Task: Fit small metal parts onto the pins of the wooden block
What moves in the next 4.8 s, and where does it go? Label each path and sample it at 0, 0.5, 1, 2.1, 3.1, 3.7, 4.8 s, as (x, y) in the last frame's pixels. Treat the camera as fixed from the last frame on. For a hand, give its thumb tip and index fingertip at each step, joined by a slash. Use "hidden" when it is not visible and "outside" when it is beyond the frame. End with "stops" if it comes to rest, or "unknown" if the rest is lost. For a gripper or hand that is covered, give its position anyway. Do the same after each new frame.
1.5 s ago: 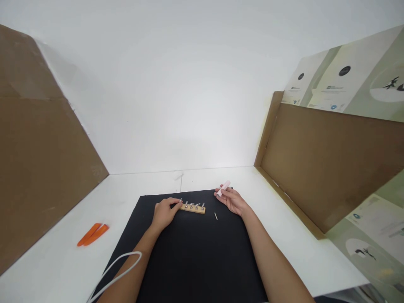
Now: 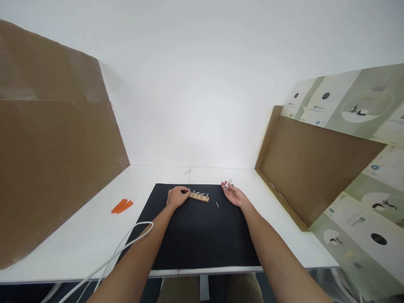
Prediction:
pink pen-shaped tool: (228, 184) (227, 184) (225, 184) (221, 187) (227, 181) (232, 184) (215, 186)
small metal part: (189, 189) (189, 189) (189, 189) (189, 190) (186, 186) (185, 185) (197, 193)
left hand: (190, 191)/(189, 192) (190, 191)/(190, 192) (190, 191)/(190, 192) (190, 192)/(190, 192) (185, 185)/(184, 186) (184, 184)/(183, 184) (195, 194)/(198, 193)
right hand: (226, 184)/(226, 182) (225, 185)/(225, 183) (224, 185)/(223, 183) (219, 189)/(219, 185) (219, 178)/(224, 178) (227, 179)/(231, 182) (208, 188)/(213, 184)

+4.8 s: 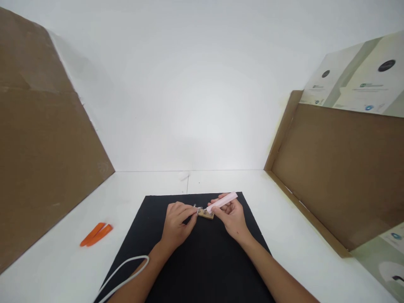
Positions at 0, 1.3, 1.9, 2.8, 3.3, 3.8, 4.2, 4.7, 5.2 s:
pink pen-shaped tool: (222, 202) (221, 204) (223, 209) (221, 204) (221, 204) (218, 210) (221, 203) (219, 208) (221, 204)
right hand: (213, 208)/(220, 199) (212, 211)/(221, 200) (211, 215)/(219, 208) (213, 210)/(220, 197) (214, 209)/(222, 201) (212, 217)/(219, 207) (214, 209)/(222, 201) (212, 215)/(220, 205) (214, 210)/(223, 202)

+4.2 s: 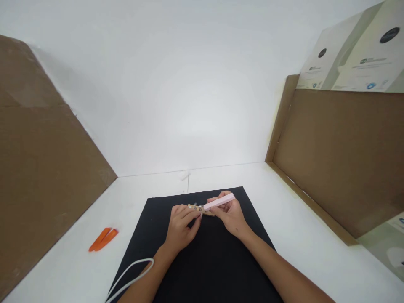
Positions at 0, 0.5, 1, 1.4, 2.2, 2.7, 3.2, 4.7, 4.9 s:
right hand: (211, 207)/(221, 199) (210, 214)/(218, 203) (212, 208)/(221, 199) (210, 216)/(218, 204) (211, 213)/(219, 202) (212, 210)/(221, 200) (212, 206)/(222, 198) (209, 212)/(219, 201) (212, 206)/(222, 197)

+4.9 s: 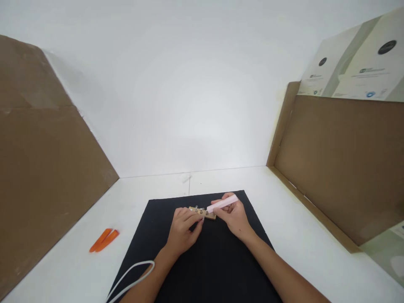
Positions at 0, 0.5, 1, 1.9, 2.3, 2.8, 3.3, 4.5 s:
pink pen-shaped tool: (222, 204) (219, 209) (221, 204) (225, 202) (221, 207) (223, 204) (222, 205) (221, 212)
right hand: (214, 208)/(224, 200) (211, 218)/(221, 205) (213, 209)/(222, 200) (216, 207)/(226, 199) (216, 216)/(224, 203) (216, 211)/(225, 200) (215, 212)/(224, 202) (212, 219)/(223, 207)

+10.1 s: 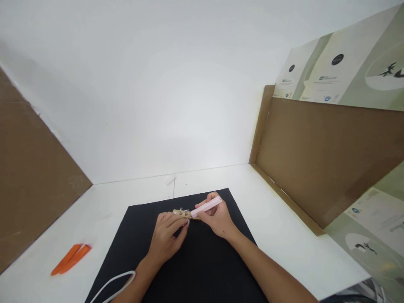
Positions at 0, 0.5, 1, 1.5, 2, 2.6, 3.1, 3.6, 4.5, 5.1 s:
small metal part: (189, 221) (172, 205) (174, 209) stops
small metal part: (181, 210) (181, 210) (181, 210) (181, 210) (182, 209) (180, 215) (184, 221) (188, 218) stops
left hand: (185, 223)/(189, 222) (172, 209)/(172, 207) (174, 212)/(172, 212) (181, 223)/(182, 215) (183, 223)/(187, 209) (179, 222)/(181, 215) (186, 220)/(185, 214) (187, 220)/(187, 218) (188, 220)/(188, 222) (188, 222)/(188, 223)
right hand: (197, 213)/(208, 202) (196, 216)/(208, 203) (197, 215)/(208, 203) (200, 209)/(208, 197) (201, 208)/(208, 197) (201, 206)/(209, 197) (203, 205)/(210, 196) (198, 215)/(205, 206) (197, 221)/(204, 210) (199, 219)/(204, 209)

